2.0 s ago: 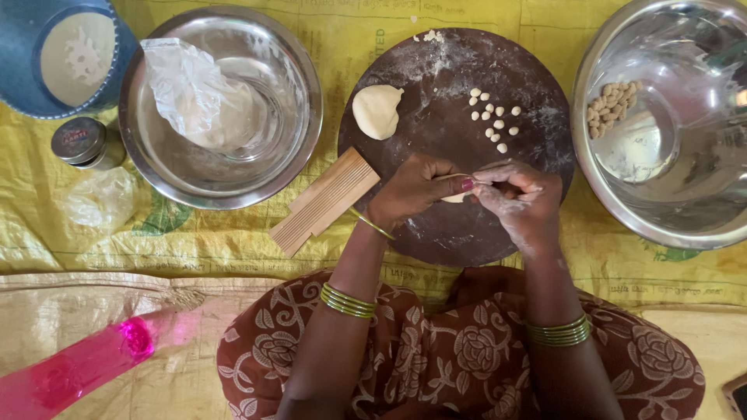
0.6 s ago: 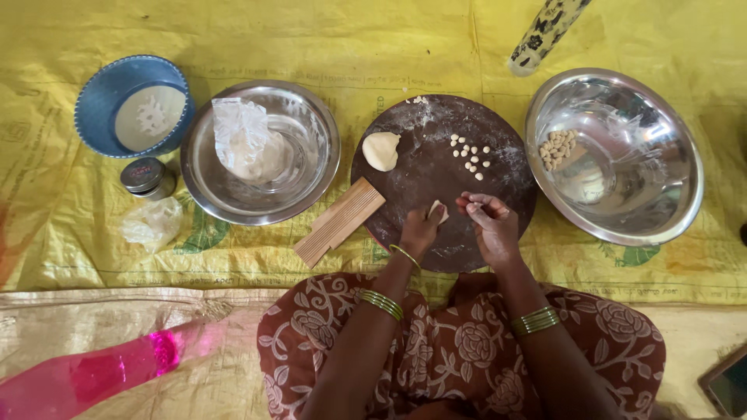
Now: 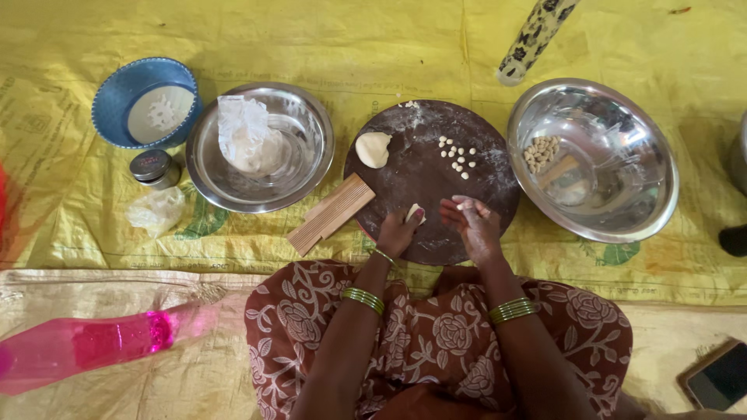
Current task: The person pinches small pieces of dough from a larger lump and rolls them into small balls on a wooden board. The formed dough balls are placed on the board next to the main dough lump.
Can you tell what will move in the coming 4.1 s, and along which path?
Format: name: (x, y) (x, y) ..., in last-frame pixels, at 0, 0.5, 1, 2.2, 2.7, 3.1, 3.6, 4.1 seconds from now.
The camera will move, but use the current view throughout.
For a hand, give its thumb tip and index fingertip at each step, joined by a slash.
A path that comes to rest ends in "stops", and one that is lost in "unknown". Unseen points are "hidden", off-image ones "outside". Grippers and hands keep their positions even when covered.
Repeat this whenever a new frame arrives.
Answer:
elongated piece of dough: (416, 215) (415, 204) (420, 197) stops
left hand: (422, 211)/(418, 220) (422, 204)/(416, 210) (427, 196)/(427, 205) (421, 199)/(423, 212) stops
right hand: (467, 201)/(455, 200) (460, 199)/(457, 197) (462, 196)/(460, 189) (458, 196)/(449, 195) (449, 203)/(446, 196) (455, 199)/(449, 196) (453, 199)/(450, 191) (451, 193)/(441, 192)

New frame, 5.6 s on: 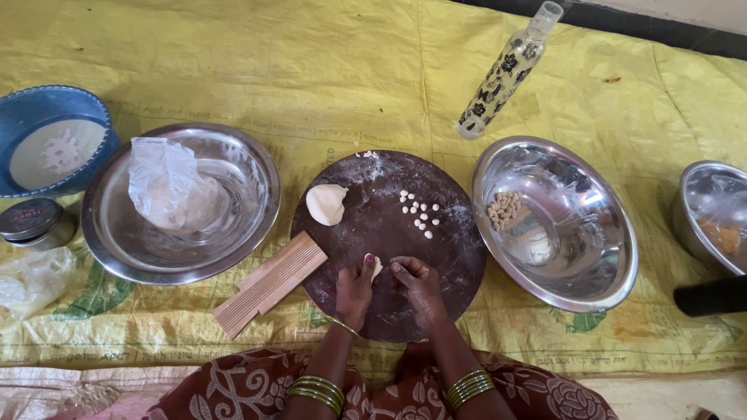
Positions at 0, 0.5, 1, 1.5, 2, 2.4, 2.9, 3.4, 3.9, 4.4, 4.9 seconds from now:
elongated piece of dough: (375, 267) (373, 267) (365, 261) (378, 251) (377, 248) (376, 249) (380, 255) (401, 253) (410, 271) (427, 284) (324, 251)
small dough ball: hidden hidden (398, 268) hidden hidden hidden (427, 257) stops
left hand: (371, 255)/(374, 280) (372, 257)/(378, 276) (375, 258)/(374, 274) (386, 270)/(377, 249) (383, 291)/(385, 258) (393, 285)/(388, 255) (378, 283)/(382, 267) (388, 278)/(400, 265) (393, 300)/(399, 284) (405, 310)/(405, 301) (336, 273)/(337, 257)
right hand: (395, 265)/(392, 262) (395, 268)/(389, 262) (397, 267)/(390, 259) (403, 261)/(395, 261) (395, 275)/(399, 272) (422, 267)/(418, 257) (439, 249)/(450, 240) (423, 253)/(411, 248) (408, 283)/(396, 264) (426, 288)/(418, 267) (446, 276)/(442, 257)

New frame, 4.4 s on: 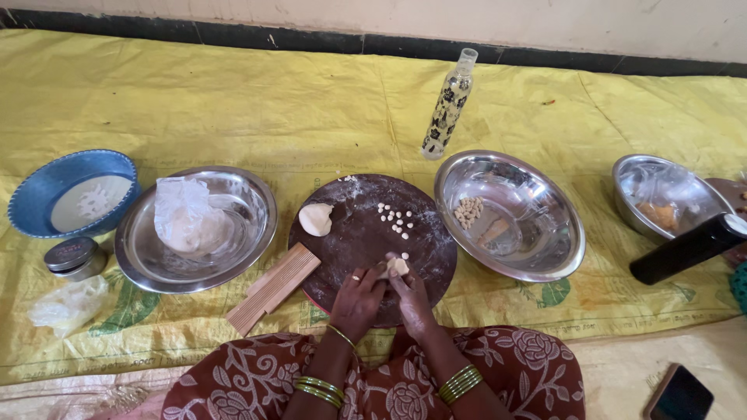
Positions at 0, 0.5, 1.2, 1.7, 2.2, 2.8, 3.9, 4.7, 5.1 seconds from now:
elongated piece of dough: (397, 267) (311, 250) (374, 266) (374, 279) (367, 274) (368, 270) (358, 272) (368, 273) (360, 271)
left hand: (381, 290)/(381, 283) (323, 269)/(322, 254) (372, 280)/(369, 269) (369, 286)/(366, 266) (362, 282)/(359, 264) (375, 271)/(372, 266) (364, 270)/(353, 267) (366, 271)/(368, 266) (371, 271)/(368, 265)
right hand: (395, 268)/(390, 257) (412, 259)/(411, 250) (390, 255)/(383, 247) (379, 264)/(374, 266) (376, 265)/(375, 262) (378, 267)/(375, 261) (371, 270)/(369, 271) stops

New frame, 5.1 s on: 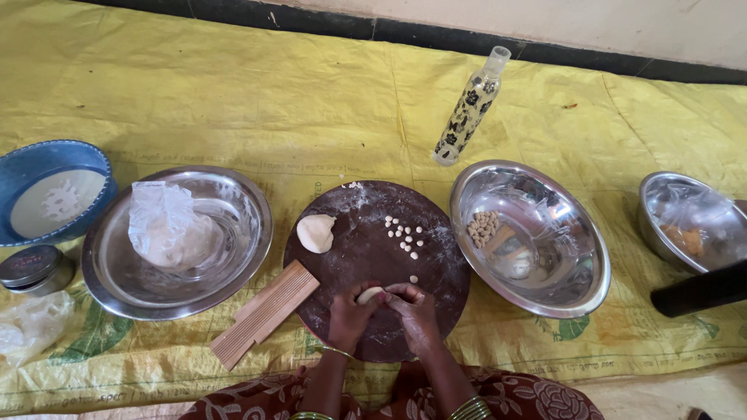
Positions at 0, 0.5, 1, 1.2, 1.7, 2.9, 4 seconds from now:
small dough ball: hidden hidden (384, 295) (384, 295) (408, 294) (418, 280) (403, 292)
right hand: (387, 296)/(384, 292) (378, 305)/(376, 286) (384, 307)/(383, 297) (387, 308)/(384, 297) (401, 290)/(398, 295) (416, 275)/(407, 289) (401, 290)/(396, 282)

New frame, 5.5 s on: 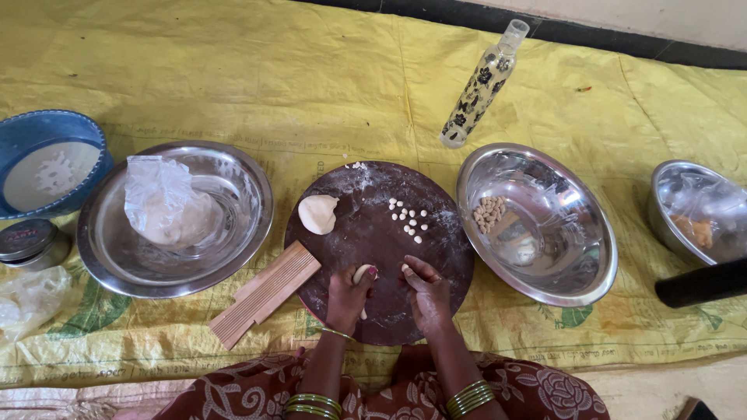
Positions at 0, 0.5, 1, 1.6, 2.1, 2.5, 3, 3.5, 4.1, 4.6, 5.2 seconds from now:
elongated piece of dough: (362, 279) (362, 278) (367, 286) (367, 296) (370, 292) (367, 300) (364, 308) (364, 309) (354, 303) (359, 304) (361, 304)
small dough ball: (405, 268) (414, 275) (352, 210) stops
small dough ball: hidden hidden hidden hidden hidden hidden hidden hidden (393, 280) (405, 281) (438, 268)
left hand: (375, 268)/(374, 279) (373, 268)/(373, 278) (372, 271)/(378, 271) (380, 280)/(380, 281) (378, 277)/(383, 275) (377, 277)/(381, 277) (381, 288)/(382, 284) (375, 286)/(377, 284) (356, 274)/(361, 274) (364, 274)/(365, 279) (363, 277)/(365, 280)
right hand: (407, 270)/(406, 260) (407, 276)/(412, 273) (390, 276)/(388, 263) (385, 287)/(383, 275) (395, 278)/(389, 273) (387, 282)/(384, 280) (384, 293)/(381, 282) (383, 292)/(383, 290) (405, 281)/(395, 276) (407, 276)/(407, 271) (439, 270)/(439, 259)

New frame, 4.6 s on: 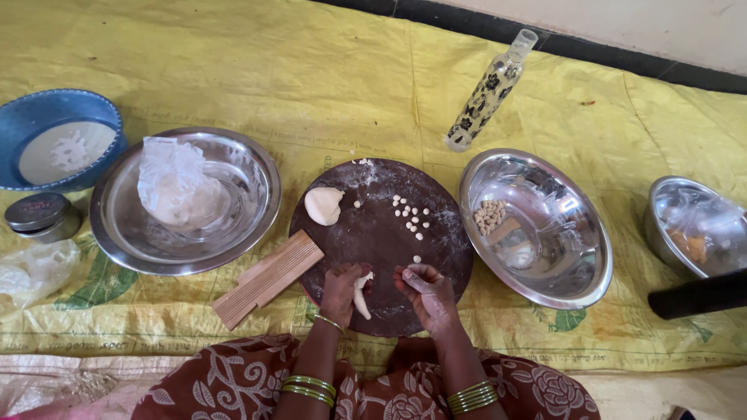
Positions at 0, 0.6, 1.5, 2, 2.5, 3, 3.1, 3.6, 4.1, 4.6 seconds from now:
small dough ball: (406, 274) (438, 266) (430, 265) (409, 279) (403, 296) (396, 245) stops
left hand: (366, 266)/(367, 271) (365, 268)/(367, 272) (368, 268)/(370, 270) (366, 264)/(366, 271) (348, 265)/(356, 270) (376, 270)/(378, 276) (377, 271)/(379, 275) (377, 276)/(376, 276) stops
right hand: (408, 271)/(408, 266) (438, 269)/(439, 258) (434, 265)/(430, 259) (411, 277)/(408, 271) (397, 296)/(397, 290) (417, 267)/(417, 256) (401, 274)/(400, 265) (378, 289)/(381, 274) (385, 288)/(386, 283) (397, 280)/(397, 277)

